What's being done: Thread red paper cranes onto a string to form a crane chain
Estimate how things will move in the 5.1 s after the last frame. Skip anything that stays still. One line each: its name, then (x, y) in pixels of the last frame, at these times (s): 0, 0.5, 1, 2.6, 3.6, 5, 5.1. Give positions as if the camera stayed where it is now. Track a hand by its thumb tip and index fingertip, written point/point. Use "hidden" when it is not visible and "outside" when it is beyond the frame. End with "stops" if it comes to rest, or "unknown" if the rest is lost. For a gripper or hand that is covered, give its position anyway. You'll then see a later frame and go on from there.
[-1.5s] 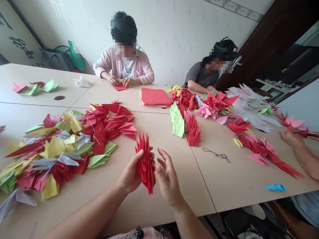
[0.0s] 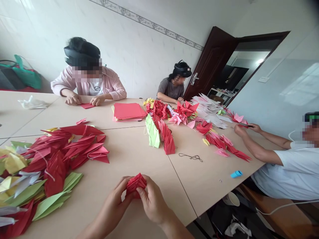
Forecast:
stack of red paper cranes: (136, 185) (141, 178) (151, 175) (175, 128) stops
right hand: (139, 188)/(134, 178) (141, 184)/(150, 163) (157, 167)/(158, 157) (175, 123)/(175, 121) (161, 165)/(158, 156) (169, 139)/(170, 137) (170, 140)/(171, 138)

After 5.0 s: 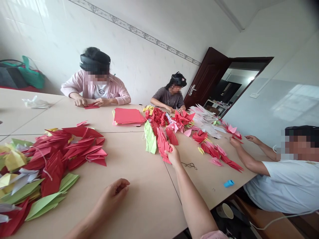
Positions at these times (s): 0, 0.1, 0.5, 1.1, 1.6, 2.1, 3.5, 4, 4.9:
stack of red paper cranes: (164, 147) (166, 148) (138, 179) (126, 187) (128, 180) (128, 192) (127, 182) (123, 176) (129, 179)
left hand: (130, 187)/(129, 188) (131, 186)/(129, 187) (125, 181)/(130, 171) (120, 175)/(131, 171) (132, 184)/(123, 167) (120, 178)/(131, 172) (130, 180)/(130, 175) (131, 183)/(129, 177) (124, 179)/(130, 178)
right hand: (166, 146)/(167, 144) (167, 147)/(168, 145) (142, 181)/(141, 167) (125, 182)/(129, 166) (136, 173)/(133, 165) (130, 178)/(123, 179) (126, 182)/(133, 162) (124, 192)/(126, 170) (121, 191)/(131, 168)

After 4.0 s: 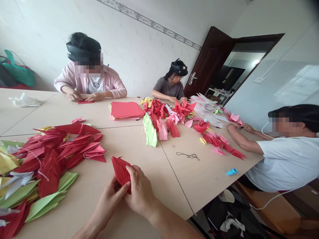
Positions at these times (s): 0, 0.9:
stack of red paper cranes: (123, 173) (129, 175)
left hand: (131, 179)/(129, 173) (124, 176)/(130, 174)

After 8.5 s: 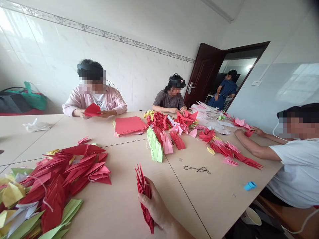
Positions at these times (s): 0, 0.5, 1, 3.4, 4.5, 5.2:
stack of red paper cranes: (145, 197) (145, 196) (148, 191) (186, 153) (185, 156) (185, 156)
right hand: (138, 193)/(139, 178) (138, 194)/(139, 179) (143, 189)/(143, 175) (179, 147)/(181, 142) (140, 200)/(139, 184) (143, 194)/(141, 182)

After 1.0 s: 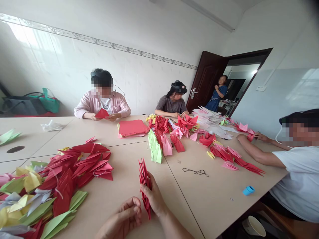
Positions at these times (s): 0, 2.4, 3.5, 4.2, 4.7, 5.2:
stack of red paper cranes: (146, 187) (185, 155) stops
red paper cranes on a white string: (98, 169) (98, 169) (98, 169) (98, 169) (105, 182) (106, 183)
left hand: (140, 208)/(140, 206) (137, 202)/(135, 200) (119, 184)/(118, 174) (108, 171)/(106, 160) (103, 174)/(102, 170) (109, 170)/(108, 165)
right hand: (141, 184)/(142, 173) (179, 149)/(180, 144) (139, 196)/(139, 182) (142, 191)/(140, 181) (143, 189)/(140, 181) (142, 188)/(140, 180)

